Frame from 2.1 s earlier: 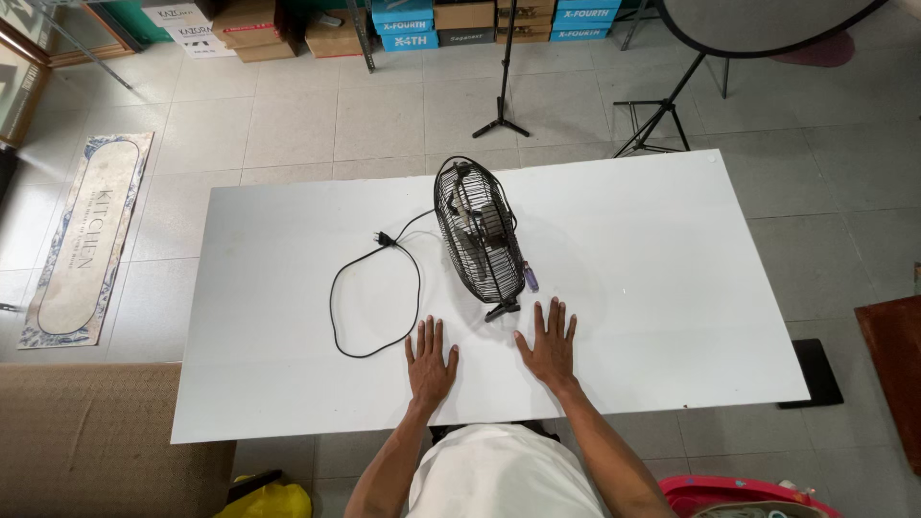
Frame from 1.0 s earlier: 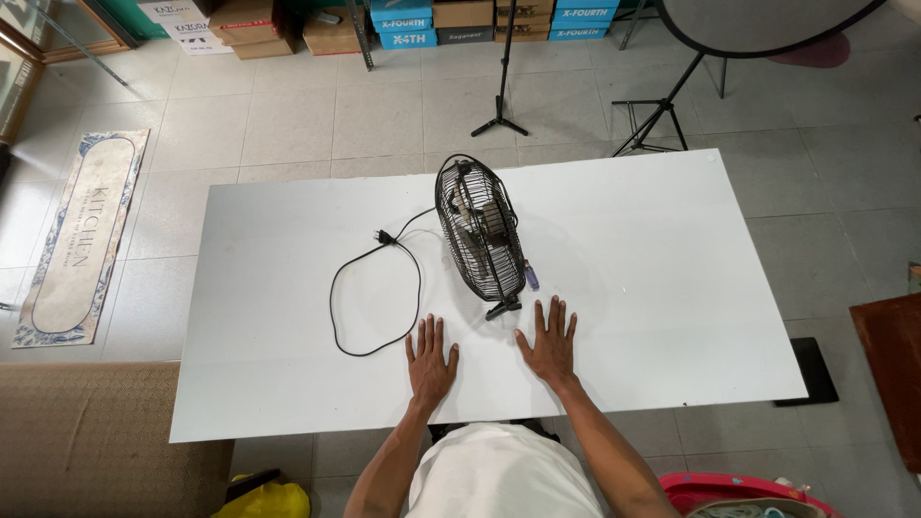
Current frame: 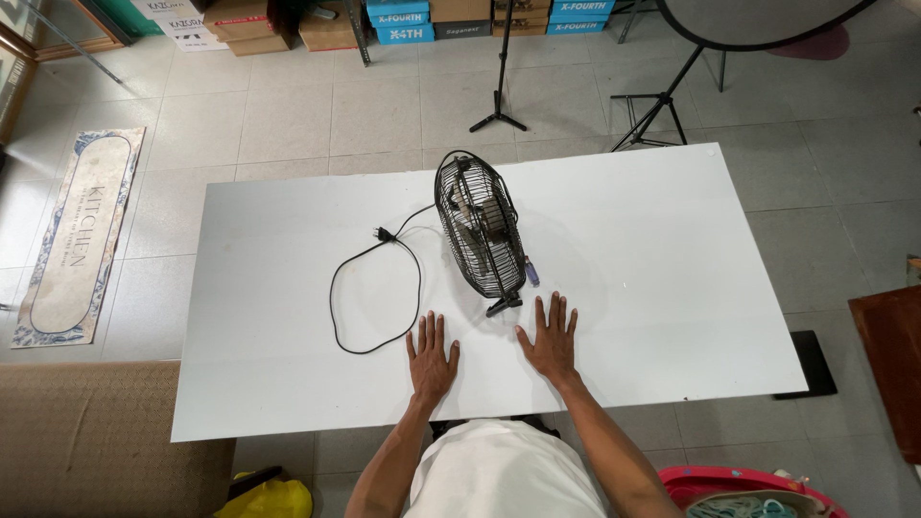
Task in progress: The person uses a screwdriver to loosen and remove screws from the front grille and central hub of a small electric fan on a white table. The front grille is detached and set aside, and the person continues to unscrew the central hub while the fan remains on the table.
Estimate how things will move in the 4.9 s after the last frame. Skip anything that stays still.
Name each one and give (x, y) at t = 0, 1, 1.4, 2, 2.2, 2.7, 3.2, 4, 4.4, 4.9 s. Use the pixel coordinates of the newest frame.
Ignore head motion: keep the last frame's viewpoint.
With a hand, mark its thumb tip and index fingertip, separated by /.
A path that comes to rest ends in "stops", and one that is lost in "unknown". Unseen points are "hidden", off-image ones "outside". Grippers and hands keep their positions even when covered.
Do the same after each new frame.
left hand: (455, 343)/(438, 317) (452, 351)/(435, 321) (450, 357)/(433, 325) (448, 365)/(435, 328) (449, 365)/(437, 328) (438, 303)/(436, 294) (432, 200)/(437, 184) (452, 180)/(465, 177) (447, 185)/(456, 181) (435, 172)/(436, 176)
right hand: (517, 329)/(541, 298) (515, 335)/(539, 305) (515, 335)/(537, 312) (512, 337)/(536, 316) (510, 337)/(537, 316) (488, 345)/(545, 303) (491, 342)/(543, 282) (480, 318)/(529, 272) (488, 324)/(532, 276) (504, 323)/(507, 301)

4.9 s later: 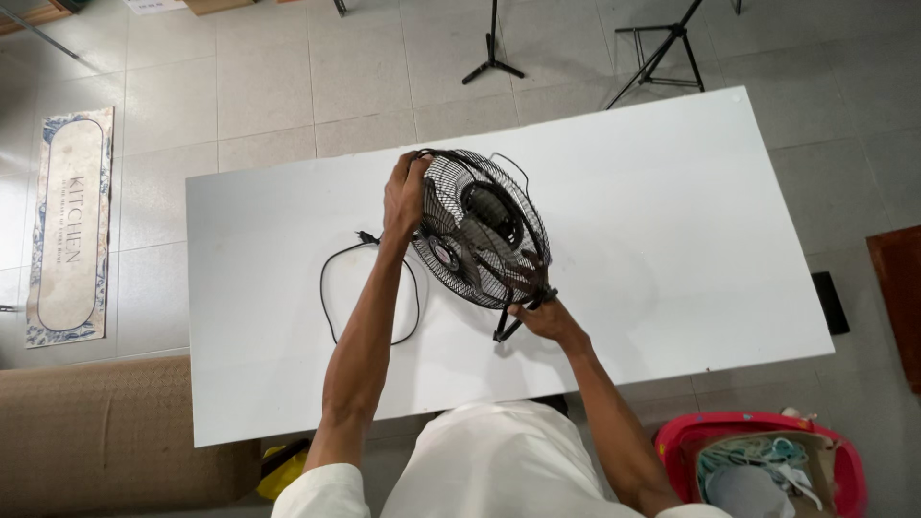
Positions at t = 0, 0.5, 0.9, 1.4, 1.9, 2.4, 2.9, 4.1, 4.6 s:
small black electric fan: (479, 230) (476, 237) (478, 251) (476, 261) (475, 269) (468, 278) (472, 279) (475, 280) (480, 278)
left hand: (419, 156)/(421, 153) (427, 166)/(409, 173) (427, 181)/(409, 198) (422, 197)/(402, 214) (418, 211)/(410, 233) (427, 214)/(410, 226) (441, 214)/(422, 230) (404, 227)/(400, 211) (414, 256)/(394, 248)
right hand: (507, 309)/(510, 282) (545, 288)/(533, 275) (553, 276)/(554, 293) (560, 267)/(522, 276) (555, 268)/(520, 281) (543, 291)/(505, 297) (542, 297)/(503, 304) (545, 304)/(518, 327) (563, 258)/(575, 281)

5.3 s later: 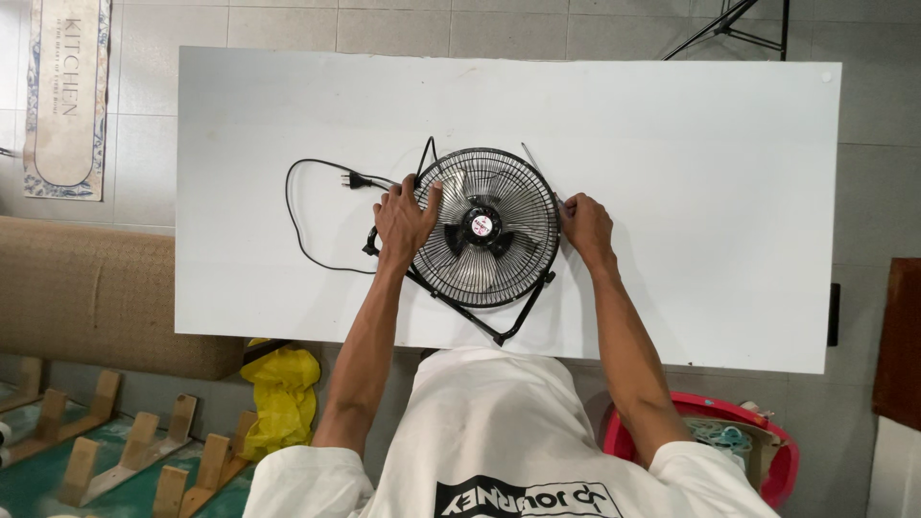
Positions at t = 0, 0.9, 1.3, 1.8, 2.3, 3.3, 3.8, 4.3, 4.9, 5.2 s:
purple-handled screwdriver: (555, 197) (629, 237) (614, 255) (612, 257) (587, 249) (592, 251) (586, 251) (572, 253) (573, 255) (580, 258)
left hand: (438, 185)/(411, 179) (446, 182)/(420, 175) (446, 182)/(417, 173) (444, 182)/(416, 174) (444, 182)/(416, 172) (446, 184)/(413, 165) (446, 185)/(414, 166) (446, 185)/(414, 166) (451, 182)/(424, 154) (485, 162)/(462, 150)
right hand: (559, 207)/(569, 209) (647, 244)/(649, 236) (628, 259)/(630, 254) (620, 258)/(624, 255) (588, 245)/(614, 264) (603, 257)/(624, 268) (603, 258)/(620, 266) (581, 261)/(601, 276) (586, 259)/(605, 274) (586, 265)/(588, 271)

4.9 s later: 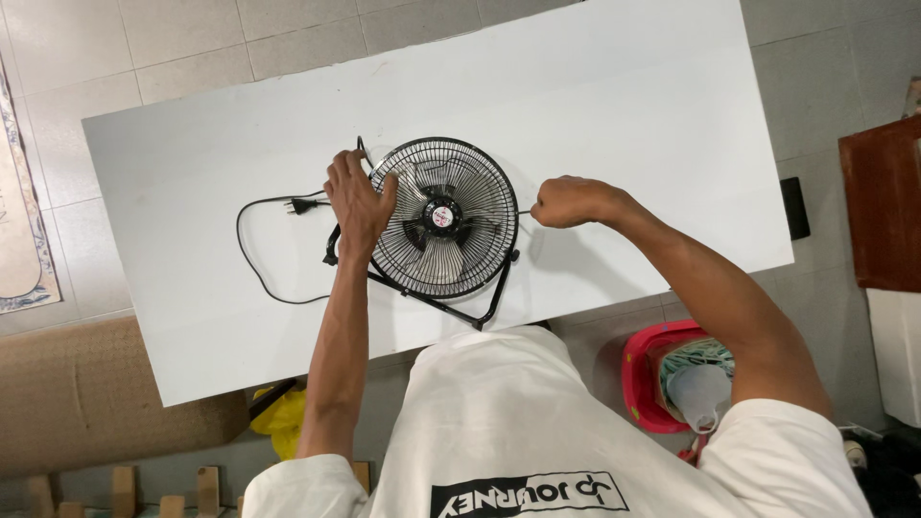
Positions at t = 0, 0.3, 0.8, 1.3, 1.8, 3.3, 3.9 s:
purple-handled screwdriver: (532, 211) (540, 213) (545, 210) (544, 205) (542, 205) (567, 166) (527, 187)
left hand: (395, 175)/(361, 154) (424, 145)/(399, 140) (430, 164)/(401, 148) (429, 157)/(401, 141) (428, 160)/(400, 143) (427, 161)/(399, 140) (427, 159)/(391, 141)
right hand: (546, 212)/(567, 222) (548, 218)/(552, 223) (552, 214)/(553, 223) (555, 207)/(545, 211) (554, 209)/(545, 214) (565, 173)/(573, 189) (497, 219)/(516, 205)

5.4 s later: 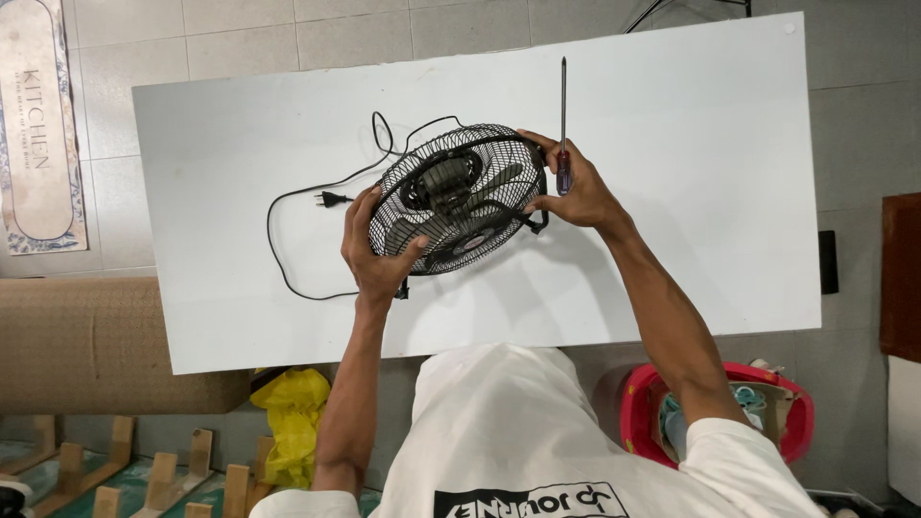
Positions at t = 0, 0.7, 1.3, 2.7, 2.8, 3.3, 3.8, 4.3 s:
small black electric fan: (458, 200) (462, 228) (474, 247) (476, 266) (479, 268) (475, 262) (477, 260) (463, 271)
purple-handled screwdriver: (563, 147) (564, 180) (577, 195) (559, 187) (558, 184) (543, 163) (560, 189) (523, 301)
left hand: (431, 235)/(376, 190) (443, 283)/(378, 230) (459, 317)/(392, 245) (464, 327)/(411, 257) (464, 328)/(411, 258) (456, 314)/(408, 248) (451, 317)/(400, 234) (424, 231)/(455, 194)
right hand: (523, 210)/(559, 168) (526, 251)/(553, 200) (530, 270)/(560, 214) (530, 246)/(559, 214) (524, 238)/(558, 208) (512, 209)/(553, 193) (555, 209)/(559, 203) (534, 333)/(525, 298)

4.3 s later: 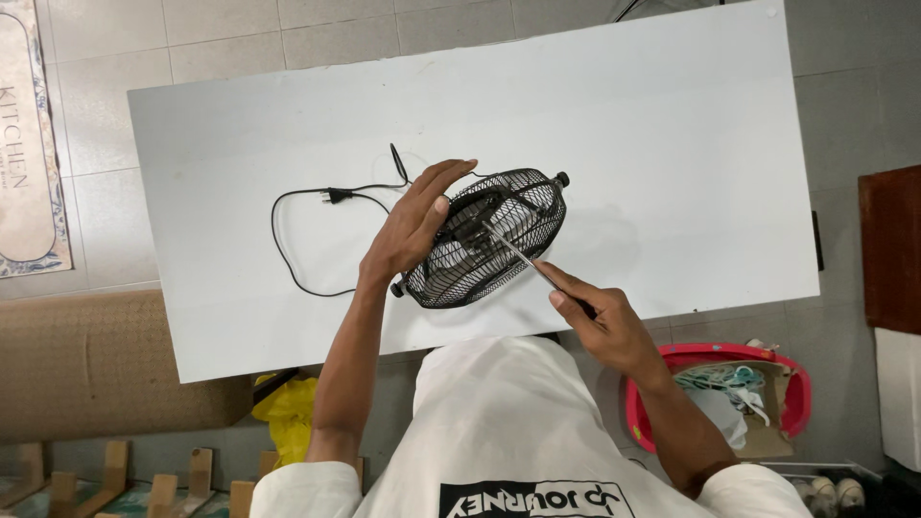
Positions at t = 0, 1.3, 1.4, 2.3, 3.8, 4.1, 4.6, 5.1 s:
purple-handled screwdriver: (538, 268) (532, 280) (530, 281) (521, 283) (516, 288) (517, 288) (515, 283) (513, 279)
left hand: (445, 199)/(469, 166) (475, 166)/(496, 170) (480, 173)/(497, 168) (487, 183)/(505, 172) (531, 192)/(538, 176) stops
right hand: (552, 297)/(539, 265) (549, 289)/(523, 267) (549, 289)/(520, 269) (532, 297)/(517, 290) (526, 307)/(511, 279) (526, 307)/(511, 278) (521, 305)/(509, 273) (515, 303)/(508, 270)

